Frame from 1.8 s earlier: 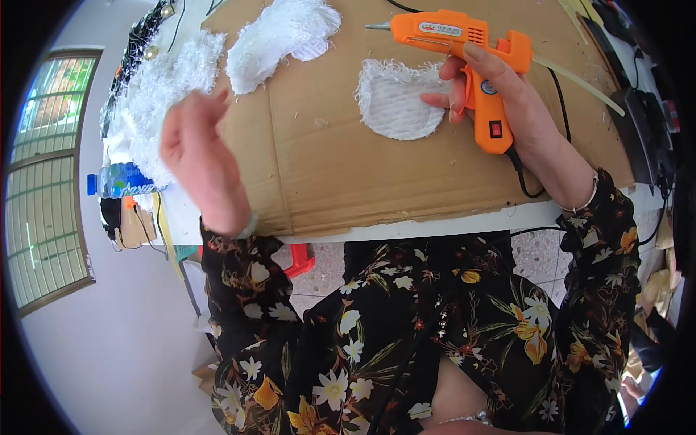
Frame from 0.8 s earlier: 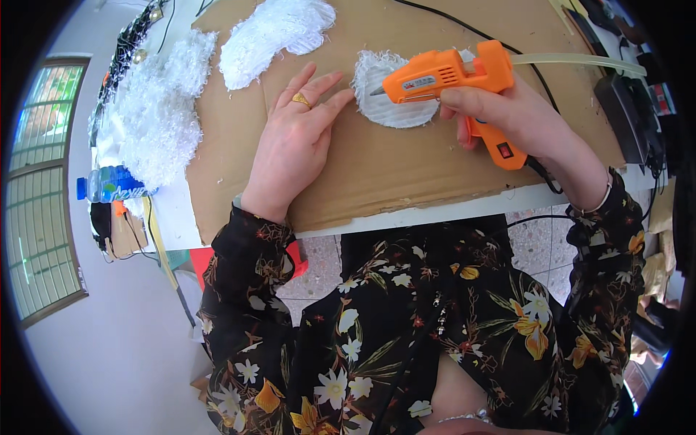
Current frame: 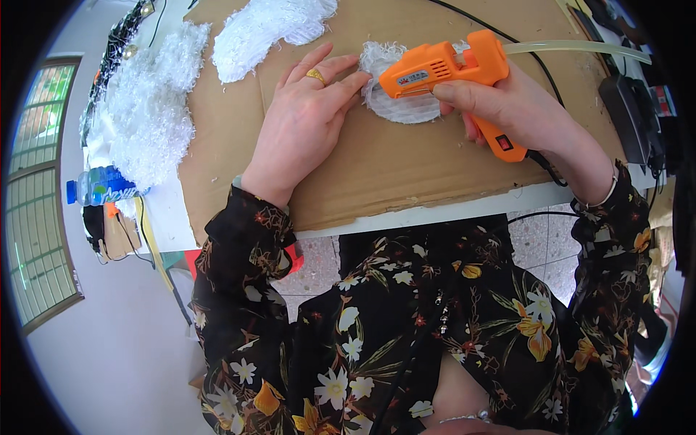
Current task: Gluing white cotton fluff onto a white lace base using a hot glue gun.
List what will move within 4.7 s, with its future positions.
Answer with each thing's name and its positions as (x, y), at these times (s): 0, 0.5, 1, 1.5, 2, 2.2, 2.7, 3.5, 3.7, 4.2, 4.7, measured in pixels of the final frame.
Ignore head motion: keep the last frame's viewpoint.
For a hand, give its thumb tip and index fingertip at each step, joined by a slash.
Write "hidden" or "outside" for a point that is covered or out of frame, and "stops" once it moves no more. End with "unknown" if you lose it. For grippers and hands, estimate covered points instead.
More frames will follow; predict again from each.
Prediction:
orange hot glue gun: (457, 69) (461, 74) (463, 75) (469, 77) (464, 69) (468, 74) (475, 79) (467, 73) (472, 75) (490, 82) (535, 62)
left hand: (345, 95)/(362, 76) (353, 103)/(364, 77) (366, 103)/(366, 79) (361, 100)/(369, 76) (362, 102)/(371, 75) (363, 103)/(370, 77) (358, 101)/(370, 75) (361, 102)/(373, 75) (363, 102)/(375, 74) (376, 94)/(372, 72) (347, 63)/(341, 47)
right hand: (437, 92)/(440, 94) (443, 101)/(447, 100) (447, 102)/(449, 102) (453, 107)/(456, 102) (443, 103)/(453, 90) (445, 107)/(454, 99) (458, 118)/(462, 94) (456, 107)/(469, 95) (463, 109)/(475, 92) (476, 116)/(482, 101) (545, 66)/(514, 86)

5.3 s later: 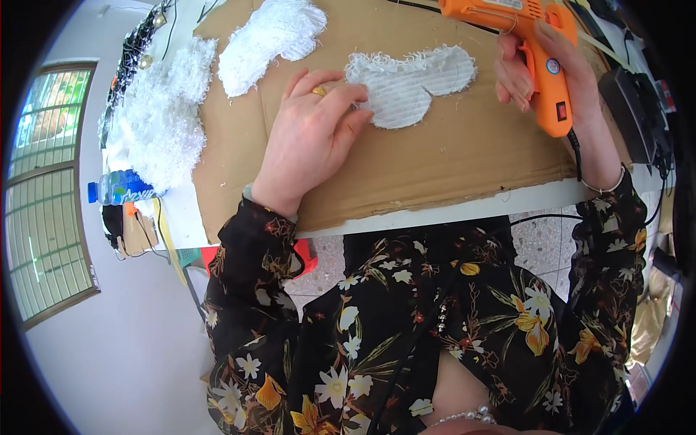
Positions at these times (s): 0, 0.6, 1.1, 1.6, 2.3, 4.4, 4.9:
orange hot glue gun: (524, 20) (472, 83) (453, 87) (460, 85) (460, 89) (462, 86) (518, 65)
left hand: (363, 114)/(362, 96) (347, 139)/(357, 122) (343, 130)/(364, 110) (347, 128)/(361, 113) (345, 128)/(361, 112) (351, 130)/(372, 112) (375, 144)/(378, 110)
right hand: (539, 21)/(510, 52) (453, 113)/(466, 108) (437, 124)/(455, 117) (448, 129)/(447, 105) (457, 126)/(466, 95) (454, 128)/(459, 94) (511, 88)/(503, 82)

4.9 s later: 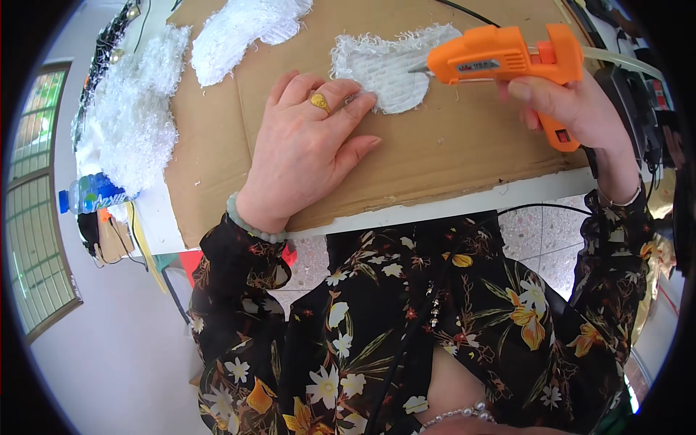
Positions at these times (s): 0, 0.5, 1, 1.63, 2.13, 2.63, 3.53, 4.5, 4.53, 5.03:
orange hot glue gun: (522, 60) outside (466, 2) (455, 46) (446, 43) outside (484, 78) (474, 87) (474, 86) (485, 86)
left hand: (364, 137)/(368, 99) (301, 70)/(302, 44) (348, 70)/(351, 39) (332, 44)/(341, 18) (352, 48)/(355, 25) (372, 75)/(378, 47) (359, 108)/(361, 76) (359, 100)/(362, 80) (361, 100)/(363, 79) (356, 101)/(356, 80)
right hand: (514, 84)/(504, 76) outside/(438, 27) (464, 1)/(440, 29) (444, 80)/(446, 71) (430, 77)/(445, 70) outside/(473, 15) (469, 111)/(475, 102) (463, 119)/(470, 98) (464, 120)/(471, 98) (475, 117)/(482, 95)

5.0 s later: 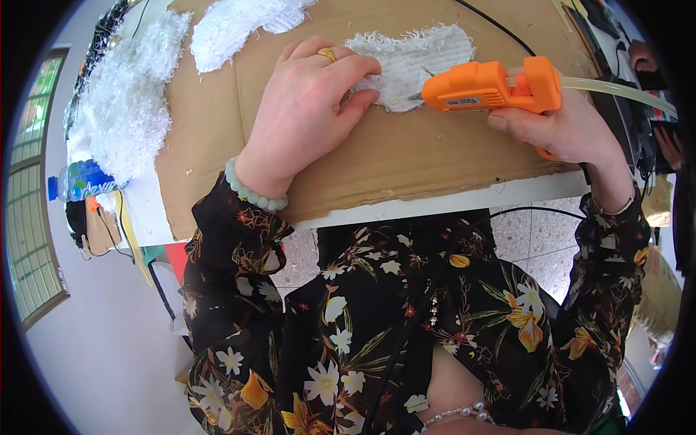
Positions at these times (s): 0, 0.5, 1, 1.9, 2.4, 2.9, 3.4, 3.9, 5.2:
orange hot glue gun: (502, 89) (553, 29) (501, 10) (498, 15) (508, 1) (522, 83) (524, 87) (522, 78) (522, 79)
white frayed lace piece: (407, 63) (423, 61) (411, 62) (409, 63) (401, 57) stops
left hand: (366, 94)/(369, 71) (392, 112)/(404, 88) (378, 105)/(381, 97) (396, 93)/(389, 38) (373, 61)/(360, 19) (418, 176)/(419, 140) (421, 173)/(423, 129) (419, 176)/(422, 130) (418, 176)/(415, 133)
right hand: (492, 121)/(498, 98) (555, 48)/(530, 50) outside/(470, 21) outside/(463, 23) (527, 15)/(484, 25) (516, 116)/(502, 91) (512, 120)/(508, 96) (512, 110)/(506, 90) (511, 103)/(509, 82)

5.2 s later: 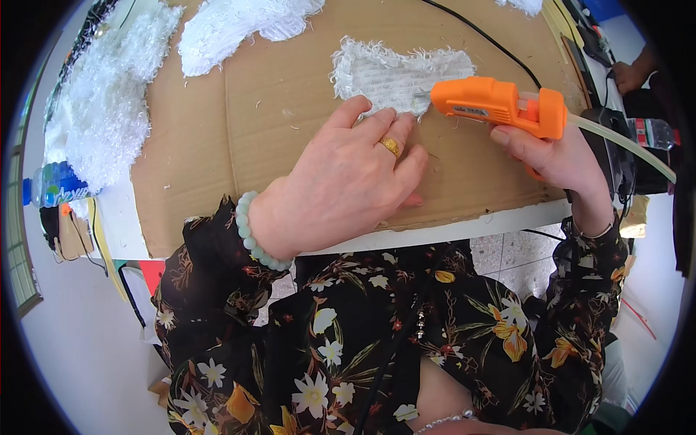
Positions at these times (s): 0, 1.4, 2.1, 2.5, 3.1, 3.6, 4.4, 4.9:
orange hot glue gun: (509, 107) (493, 45) (495, 47) (498, 47) (597, 91) (519, 111) (501, 92) (504, 94)
left hand: (405, 195)/(406, 155) (398, 194)/(420, 121) (394, 199)/(395, 113) (408, 185)/(423, 106) (369, 36)/(362, 25) (356, 37)/(384, 10) (391, 80)/(409, 55) (385, 76)/(405, 54)
right hand: (497, 129)/(496, 108) (487, 37)/(451, 62) (493, 42)/(452, 63) (493, 38)/(457, 62) (596, 107)/(561, 92) (504, 142)/(495, 124) (484, 118)/(487, 117) (489, 122)/(490, 111)

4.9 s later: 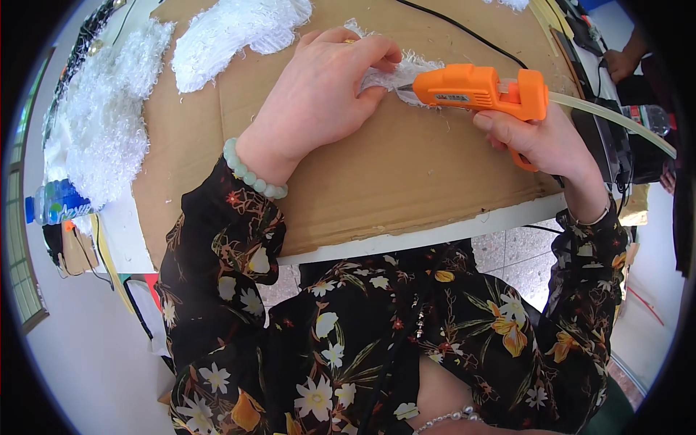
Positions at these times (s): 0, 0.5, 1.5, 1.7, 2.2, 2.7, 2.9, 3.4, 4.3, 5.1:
orange hot glue gun: (492, 90) (493, 91) (513, 103) (501, 96) (501, 92) (515, 99) (520, 101) (514, 103) (522, 94) (526, 87)
white frayed lace piece: (391, 76) (392, 77) (405, 79) (396, 78) (400, 79) (403, 79) stops
right hand: (478, 119)/(479, 108) (479, 121)/(477, 103) (500, 132)/(495, 108) (492, 128)/(489, 108) (484, 126)/(492, 109) (502, 127)/(498, 104) (505, 130)/(512, 116) (504, 131)/(501, 109) (508, 120)/(509, 91) (511, 113)/(513, 108)

